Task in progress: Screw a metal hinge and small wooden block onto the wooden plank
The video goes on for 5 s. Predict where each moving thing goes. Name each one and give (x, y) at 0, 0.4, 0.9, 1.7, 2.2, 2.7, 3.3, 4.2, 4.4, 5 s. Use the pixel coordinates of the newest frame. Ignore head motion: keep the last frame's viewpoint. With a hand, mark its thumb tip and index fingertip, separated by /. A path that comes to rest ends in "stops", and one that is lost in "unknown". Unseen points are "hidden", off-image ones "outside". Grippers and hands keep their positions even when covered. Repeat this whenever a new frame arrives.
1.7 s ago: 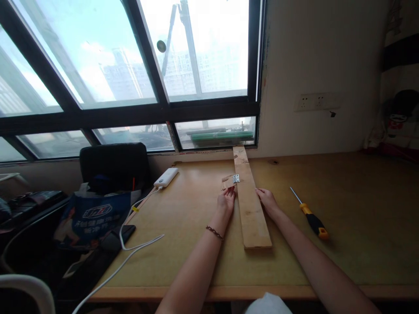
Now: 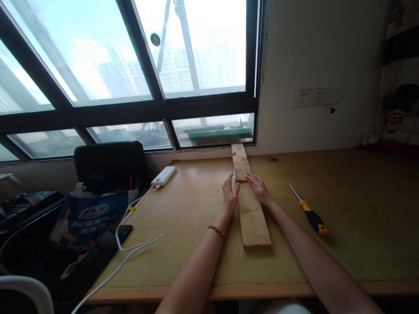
left hand: (238, 184)/(234, 176) (234, 178)/(232, 172) (234, 178)/(233, 174) (234, 179)/(234, 174) (239, 183)/(234, 173) (229, 180)/(225, 176) (225, 183)/(225, 182) (237, 196)/(237, 195) (238, 197)/(238, 194) (241, 202)/(240, 194)
right hand: (250, 181)/(246, 176) (248, 182)/(244, 176) (247, 181)/(247, 175) (247, 183)/(248, 174) (251, 178)/(253, 168) (238, 185)/(235, 175) (254, 177)/(252, 175) (254, 192)/(253, 198) (254, 193)/(252, 198) (254, 196)/(252, 197)

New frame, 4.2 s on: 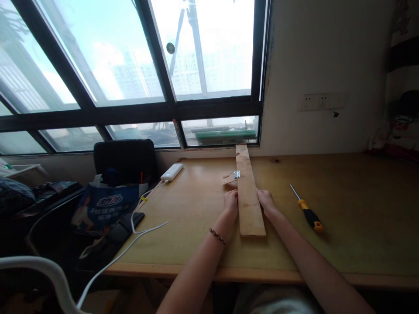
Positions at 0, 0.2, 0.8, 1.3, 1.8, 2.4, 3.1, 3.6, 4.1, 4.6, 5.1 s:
wooden plank with hinged block: (248, 190) (247, 190) (249, 190) (256, 187) (303, 168) (322, 149) stops
yellow and black screwdriver: (308, 212) (308, 212) (308, 212) (308, 212) (308, 212) (308, 212) (308, 212) (308, 212) (304, 211) (309, 202) (312, 203)
left hand: (239, 192)/(239, 191) (239, 193)/(240, 190) (243, 197)/(242, 190) (251, 195)/(249, 187) (301, 185)/(296, 174) (321, 167)/(309, 160) (300, 178)/(294, 172) (235, 183)/(238, 181) (236, 185)/(240, 184) (240, 188)/(242, 186) (238, 184)/(239, 193)
right hand: (254, 189)/(253, 195) (254, 189)/(253, 194) (254, 192)/(253, 193) (263, 191)/(263, 193) (313, 179)/(310, 180) (332, 164)/(329, 164) (332, 163)/(329, 163) (335, 167)/(336, 168) (297, 209)/(298, 202) (307, 204)/(301, 199) (290, 203)/(291, 206)

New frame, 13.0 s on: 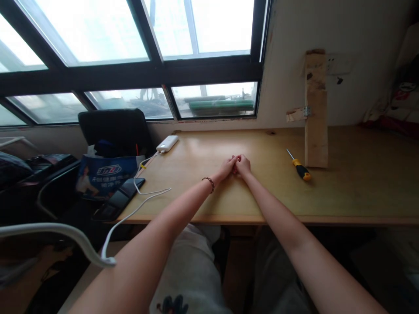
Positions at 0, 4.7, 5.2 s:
wooden plank with hinged block: (317, 110) (245, 157) (243, 157)
left hand: (238, 158)/(240, 165) (242, 175)/(237, 169) (241, 176)/(239, 169)

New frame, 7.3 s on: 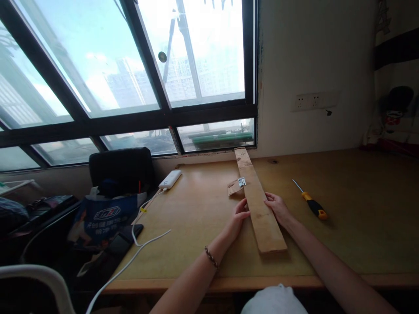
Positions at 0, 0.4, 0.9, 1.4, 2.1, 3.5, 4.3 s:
yellow and black screwdriver: (311, 202) (311, 202) (311, 202) (311, 202) (311, 202) (311, 201) (284, 189)
left hand: (251, 214)/(252, 199) (247, 207)/(243, 196) (240, 201)/(242, 206) (241, 203)/(243, 212) (240, 203)/(243, 208) (239, 203)/(240, 203) (250, 208)/(249, 203)
right hand: (263, 200)/(262, 194) (265, 194)/(267, 190) (270, 191)/(272, 201) (276, 204)/(272, 203) (277, 206)/(277, 206) (303, 196)/(309, 193) (285, 186)/(284, 180)

